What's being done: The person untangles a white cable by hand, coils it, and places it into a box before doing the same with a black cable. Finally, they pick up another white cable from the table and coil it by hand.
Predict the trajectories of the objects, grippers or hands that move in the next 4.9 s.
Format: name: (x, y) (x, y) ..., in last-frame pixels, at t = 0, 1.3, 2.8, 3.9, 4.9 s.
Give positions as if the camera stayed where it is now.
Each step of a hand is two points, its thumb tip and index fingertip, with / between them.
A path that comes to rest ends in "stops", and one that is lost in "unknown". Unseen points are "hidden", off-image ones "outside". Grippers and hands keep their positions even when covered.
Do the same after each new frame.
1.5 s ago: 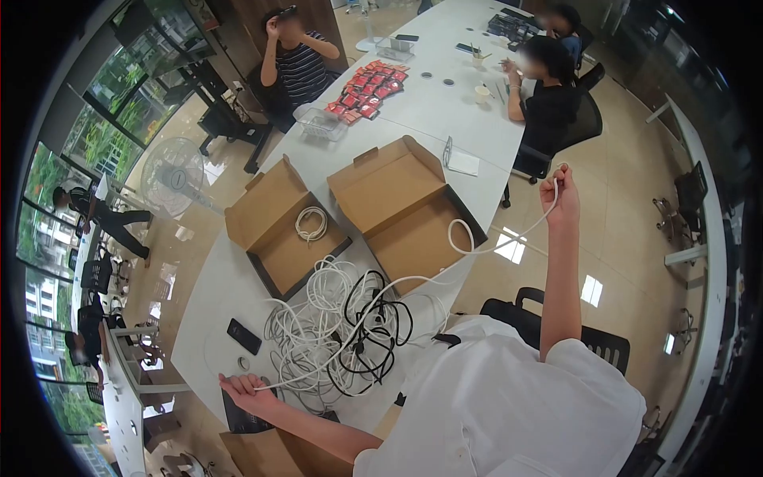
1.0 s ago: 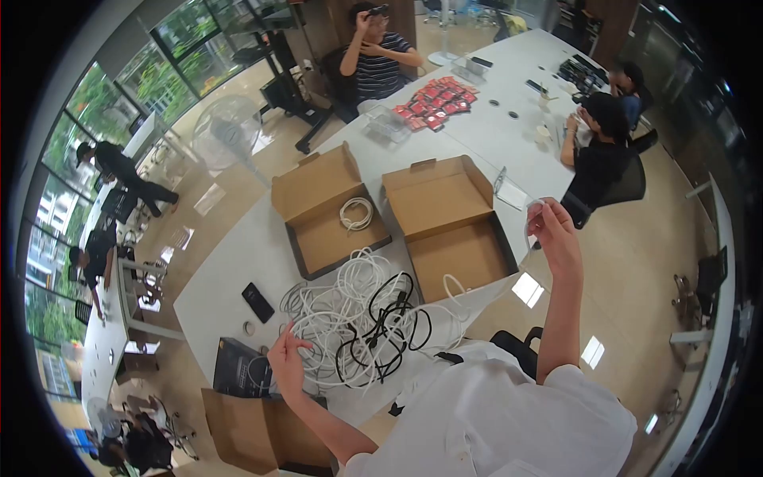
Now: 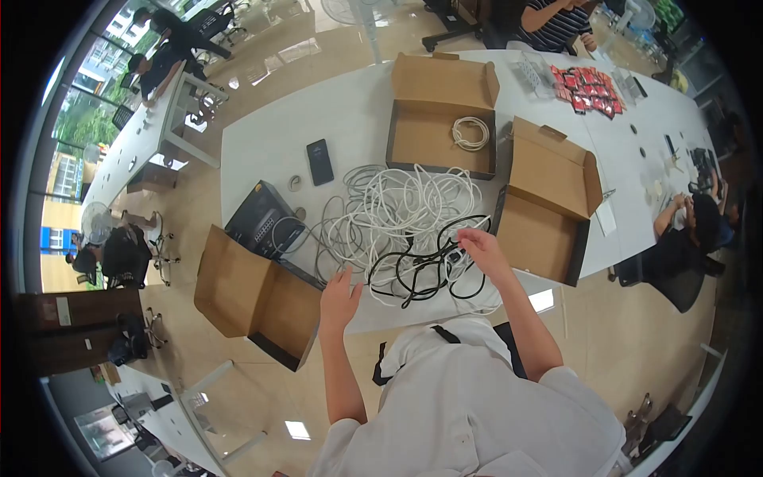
coiled white cable: (470, 134) (465, 148) (436, 244) (518, 224) (585, 224)
left hand: (357, 286)/(348, 269) (358, 254)/(356, 239) (412, 266)/(420, 263) (506, 265)/(512, 248) (590, 224)/(576, 228)
right hand: (463, 243)/(458, 235) (459, 163)/(460, 155) (470, 237)/(451, 233) (562, 219)/(550, 221) (639, 240)/(640, 235)

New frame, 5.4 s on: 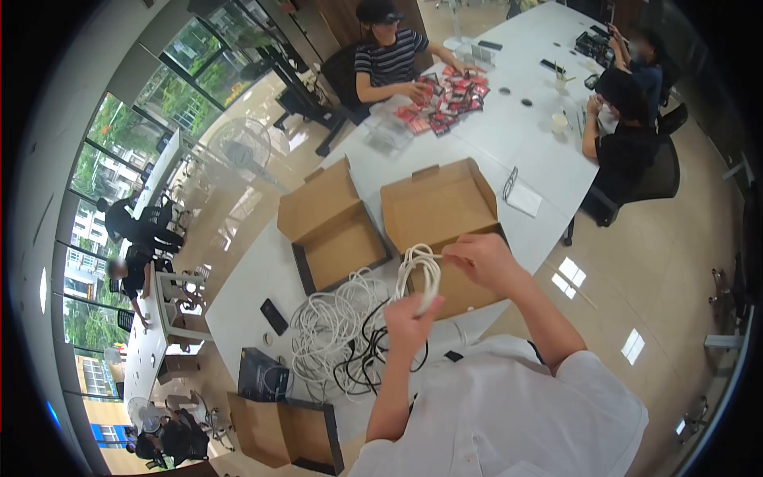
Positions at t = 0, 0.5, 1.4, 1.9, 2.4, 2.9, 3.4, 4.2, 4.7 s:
coiled white cable: (418, 274) (464, 291) (461, 297) (456, 314) (471, 303) (478, 295) (470, 299) (459, 309) (455, 323)
left hand: (441, 300)/(430, 303) (494, 328)/(483, 327) (381, 284)/(394, 285) (366, 285)/(374, 297) (446, 295)/(448, 281) (445, 282)/(462, 285) (433, 293)/(454, 297) (436, 294)/(441, 285) (448, 305)/(450, 303)
right hand: (453, 259)/(449, 255) (470, 262)/(462, 257) (477, 281)/(473, 283) (473, 283)/(472, 286) (472, 284)/(470, 285) (484, 284)/(480, 286) (478, 289)/(478, 295) (470, 297)/(465, 286) (465, 309)/(460, 297)

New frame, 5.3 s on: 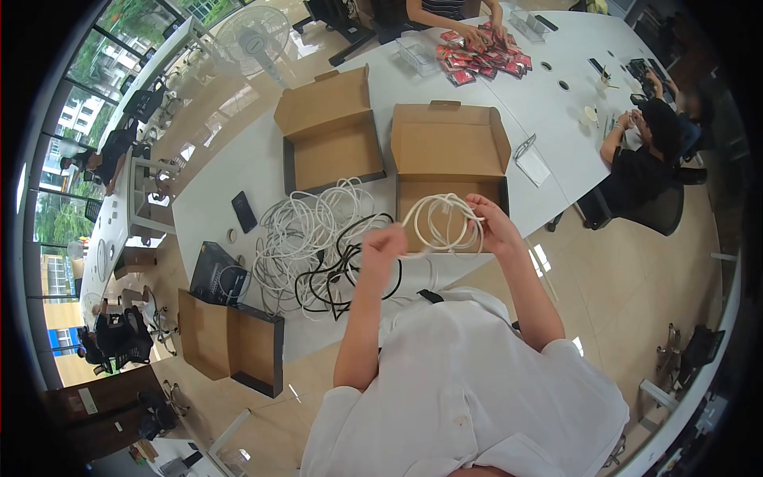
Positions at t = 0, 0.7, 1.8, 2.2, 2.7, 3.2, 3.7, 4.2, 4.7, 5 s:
coiled white cable: (447, 223) (437, 223) (349, 250) (350, 265) (345, 282) (325, 286) (328, 259) (368, 215) (349, 238) (334, 256)
left hand: (402, 238)/(395, 252) (474, 323)/(454, 323) (343, 299)/(348, 287) (349, 312)/(355, 305) (315, 294)/(269, 271) (282, 283)/(309, 278) (240, 269)/(236, 251) (208, 288)/(214, 288) (310, 279)/(302, 259) (341, 289)/(329, 264)
right hand: (470, 206)/(467, 202) (468, 205)/(462, 194) (384, 232)/(369, 224) (357, 252)/(359, 240) (336, 278)/(341, 256) (329, 270)/(331, 258) (344, 265)/(343, 254) (411, 204)/(402, 210) (383, 217)/(365, 220) (343, 255)/(334, 236)

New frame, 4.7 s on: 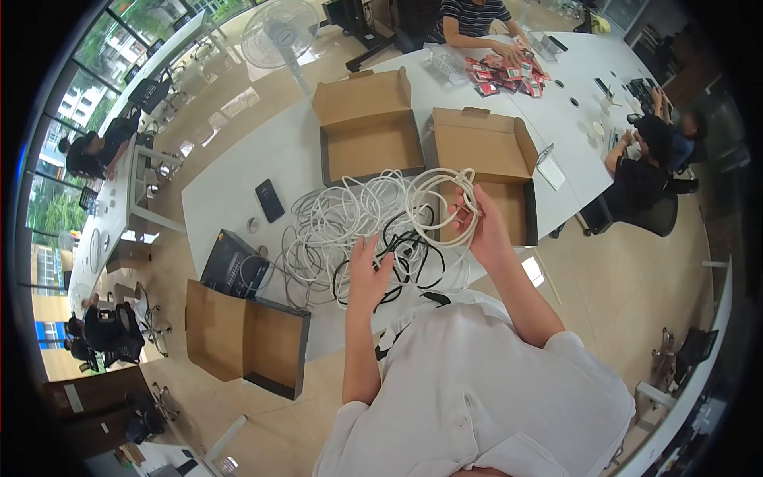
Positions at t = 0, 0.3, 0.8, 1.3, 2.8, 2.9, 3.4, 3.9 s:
coiled white cable: (442, 207) (433, 223) (394, 239) (375, 258) (387, 244) (391, 242) (385, 248) (391, 259)
left hand: (385, 254)/(374, 234) (437, 256)/(427, 231) (391, 243)/(390, 241) (370, 249)/(364, 239) (356, 252)/(351, 255) (359, 251)/(356, 245) (353, 248)/(351, 243) (356, 248)/(371, 240)
right hand: (478, 189)/(460, 192) (446, 220)/(433, 203) (426, 271)/(413, 224) (399, 286)/(387, 257) (499, 163)/(495, 178) (510, 164)/(505, 176) (473, 184)/(477, 165) (421, 223)/(426, 230)

